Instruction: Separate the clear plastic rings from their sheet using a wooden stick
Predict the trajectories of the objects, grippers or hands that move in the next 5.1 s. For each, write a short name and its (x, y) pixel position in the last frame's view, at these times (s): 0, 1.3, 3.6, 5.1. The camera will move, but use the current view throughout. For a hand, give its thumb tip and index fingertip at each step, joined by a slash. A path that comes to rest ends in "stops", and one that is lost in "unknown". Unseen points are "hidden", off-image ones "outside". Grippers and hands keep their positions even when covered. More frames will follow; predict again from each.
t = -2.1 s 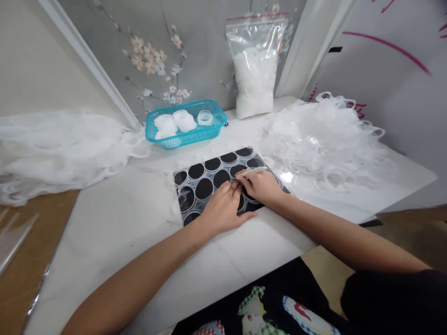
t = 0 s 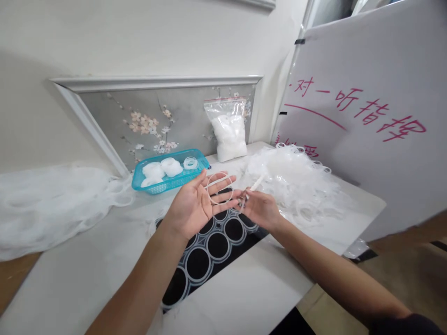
pale wooden stick tool: (254, 186) (252, 190) (250, 190) (243, 221)
clear plastic ring sheet: (206, 244) (207, 227) (189, 250) (189, 250)
bunch of clear plastic rings: (242, 203) hidden (239, 206) (218, 236)
left hand: (208, 170)/(227, 173) (247, 232)/(241, 218) (271, 245)/(260, 232) (220, 279)/(227, 248)
right hand: (245, 191)/(246, 193) (236, 201)/(240, 210) (239, 188)/(239, 191) (226, 214)/(222, 215)

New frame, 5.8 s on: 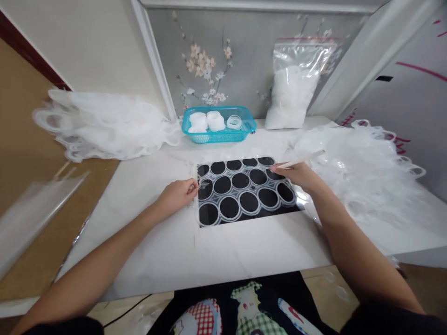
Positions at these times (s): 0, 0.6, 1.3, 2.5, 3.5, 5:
pale wooden stick tool: (297, 160) (302, 156) (226, 195) (279, 155) (253, 194) (297, 162)
clear plastic ring sheet: (243, 189) (242, 190) (235, 192) (227, 198) (238, 191) (233, 195)
left hand: (197, 190)/(196, 194) (194, 184)/(190, 178) (196, 232)/(206, 225) (205, 235)/(205, 229) (224, 242)/(220, 234) (223, 241)/(219, 235)
right hand: (270, 169)/(272, 169) (273, 163)/(275, 168) (210, 213)/(208, 214) (243, 158)/(242, 159) (230, 211)/(228, 210) (262, 162)/(261, 165)

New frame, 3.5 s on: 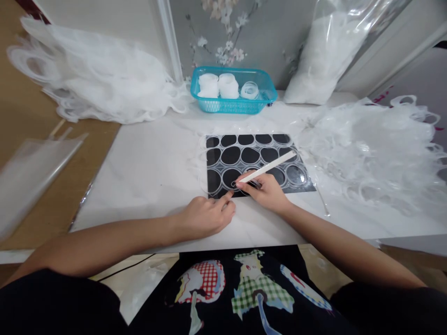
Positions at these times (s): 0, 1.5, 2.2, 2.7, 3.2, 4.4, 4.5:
pale wooden stick tool: (265, 168) (326, 135) (288, 168) (280, 169) (268, 184) (304, 165) (300, 166)
left hand: (230, 213)/(226, 206) (230, 212)/(225, 206) (256, 221)/(250, 199) (257, 218)/(249, 197) (254, 222)/(243, 202) (270, 211)/(263, 194) (271, 211)/(263, 194)
right hand: (238, 184)/(236, 183) (283, 133)/(280, 137) (258, 177)/(256, 178) (255, 180)/(253, 182) (261, 170)/(254, 167) (275, 174)/(272, 176) (275, 174)/(272, 177)

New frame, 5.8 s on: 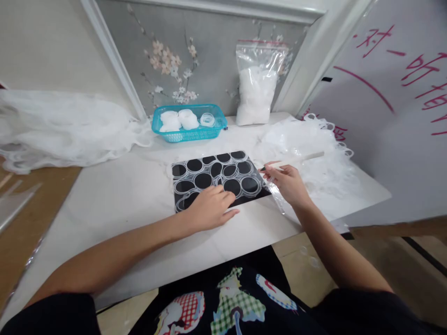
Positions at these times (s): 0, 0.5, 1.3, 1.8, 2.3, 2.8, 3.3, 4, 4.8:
pale wooden stick tool: (292, 161) (260, 175) (260, 174) (278, 175) (271, 179) (273, 185) (316, 118) (231, 156) (309, 181)
clear plastic ring sheet: (215, 178) (213, 184) (215, 183) (216, 175) (215, 177) (215, 177) (215, 177) (198, 194) (277, 127)
bunch of clear plastic rings: hidden hidden hidden hidden hidden hidden hidden (217, 179) (281, 198)
left hand: (237, 210)/(229, 202) (236, 174)/(235, 174) (214, 168)/(210, 172) (236, 193)/(240, 193) (235, 200)/(247, 192) (239, 201)/(248, 193) (239, 200)/(249, 193) (208, 153)/(214, 142) (291, 88)/(297, 82)
right hand: (266, 165)/(264, 168) (244, 183)/(241, 185) (242, 185)/(239, 185) (255, 184)/(254, 188) (253, 185)/(252, 189) (254, 190)/(248, 192) (279, 125)/(274, 126) (224, 161)/(221, 163) (294, 196)/(290, 199)

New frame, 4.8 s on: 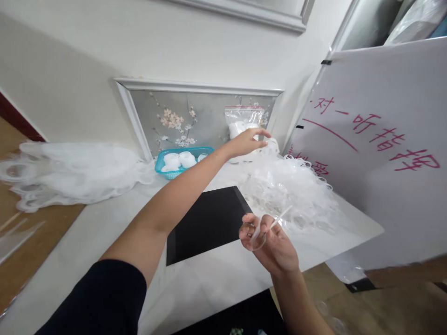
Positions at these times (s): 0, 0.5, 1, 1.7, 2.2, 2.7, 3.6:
pale wooden stick tool: (277, 220) (202, 263) (203, 202) (211, 196) (218, 208) (239, 200) (234, 205)
bunch of clear plastic rings: (257, 234) (225, 232) (187, 229) (197, 210) (188, 209) (172, 164) (173, 166)
left hand: (264, 143)/(269, 138) (256, 231)/(256, 274) (185, 191)/(191, 202) (203, 219)/(200, 228) (191, 208)/(196, 194) (176, 172)/(173, 165) (173, 171)/(173, 169)
right hand: (267, 233)/(265, 236) (185, 320)/(176, 321) (194, 220)/(191, 224) (200, 200)/(198, 204) (211, 213)/(208, 215) (228, 205)/(227, 208) (223, 210)/(221, 212)

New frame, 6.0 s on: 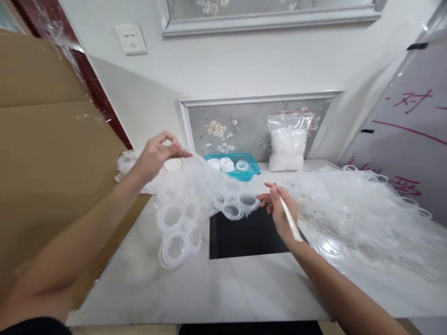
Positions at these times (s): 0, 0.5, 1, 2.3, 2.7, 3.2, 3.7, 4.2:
pale wooden stick tool: (288, 214) (254, 240) (268, 234) (265, 241) (270, 236) (365, 221) (347, 231) (330, 240)
clear plastic ring sheet: (206, 191) (213, 216) (217, 218) (215, 220) (217, 220) (277, 206) (290, 240) (265, 238)
bundle of clear plastic ring sheets: (180, 205) (196, 214) (201, 213) (199, 217) (201, 214) (177, 204) (159, 197) (163, 191)
left hand: (184, 143)/(176, 147) (220, 218)/(217, 229) (233, 231)/(225, 235) (233, 228)/(228, 235) (221, 217)/(216, 226) unknown
right hand: (270, 187)/(262, 184) (224, 227)/(223, 230) (234, 228)/(227, 230) (230, 238)/(230, 230) (237, 228)/(239, 230) (324, 196)/(326, 199) (376, 213)/(377, 211) (293, 214)/(296, 222)

